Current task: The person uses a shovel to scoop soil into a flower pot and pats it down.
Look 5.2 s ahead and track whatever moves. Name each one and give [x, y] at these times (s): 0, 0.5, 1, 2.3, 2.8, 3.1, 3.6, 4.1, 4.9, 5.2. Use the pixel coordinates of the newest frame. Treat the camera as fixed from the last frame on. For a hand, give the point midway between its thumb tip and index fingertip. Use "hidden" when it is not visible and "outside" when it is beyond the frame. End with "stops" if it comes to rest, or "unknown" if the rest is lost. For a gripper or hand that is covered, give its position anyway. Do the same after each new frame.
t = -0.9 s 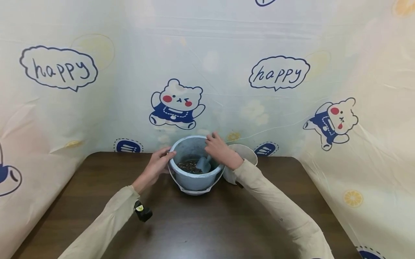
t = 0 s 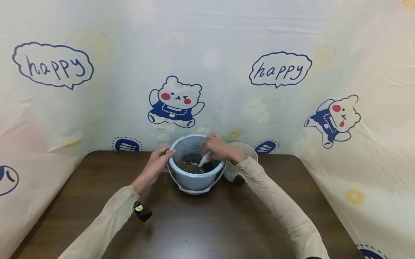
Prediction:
small light blue shovel: [201, 163] [198, 163] [198, 159] [216, 143] [242, 142] [250, 143] [248, 139] [248, 136] [216, 144] [209, 151]
right hand: [198, 160] [199, 159] [202, 153] [222, 142] [247, 141] [255, 143] [255, 136] [255, 133] [221, 141] [213, 144]

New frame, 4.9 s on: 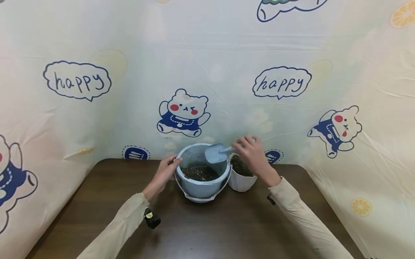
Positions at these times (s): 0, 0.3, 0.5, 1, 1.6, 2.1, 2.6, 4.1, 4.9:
small light blue shovel: [221, 152] [214, 158] [212, 160] [206, 167] [205, 168] [203, 171] [203, 172] [201, 169] [208, 160]
right hand: [226, 148] [218, 151] [214, 152] [207, 159] [206, 161] [205, 165] [203, 166] [205, 163] [215, 157]

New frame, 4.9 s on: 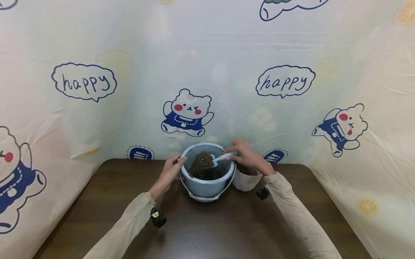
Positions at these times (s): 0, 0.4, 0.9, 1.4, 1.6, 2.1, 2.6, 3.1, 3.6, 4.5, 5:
small light blue shovel: [211, 160] [216, 160] [218, 157] [226, 153] [232, 152] [248, 150] [259, 154] [262, 151] [258, 142] [228, 145] [217, 154]
right hand: [219, 156] [223, 155] [226, 155] [235, 152] [240, 150] [257, 150] [267, 153] [269, 145] [268, 141] [238, 146] [225, 150]

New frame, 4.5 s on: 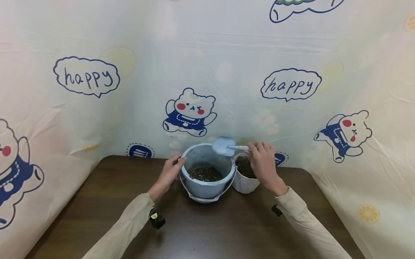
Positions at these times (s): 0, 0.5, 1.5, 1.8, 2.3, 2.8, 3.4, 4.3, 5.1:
small light blue shovel: [230, 147] [219, 155] [215, 168] [213, 174] [210, 175] [208, 173] [206, 166] [220, 154] [252, 149]
right hand: [240, 148] [227, 152] [217, 160] [215, 166] [210, 171] [210, 167] [215, 161] [231, 154] [262, 151]

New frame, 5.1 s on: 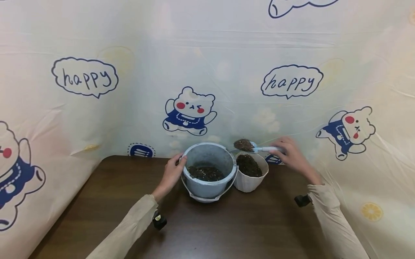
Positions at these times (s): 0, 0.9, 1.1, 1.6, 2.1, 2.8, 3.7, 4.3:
small light blue shovel: [252, 147] [262, 153] [261, 151] [258, 161] [259, 166] [263, 171] [263, 169] [253, 142]
right hand: [263, 150] [273, 149] [273, 149] [266, 163] [265, 169] [270, 171] [268, 167] [260, 144]

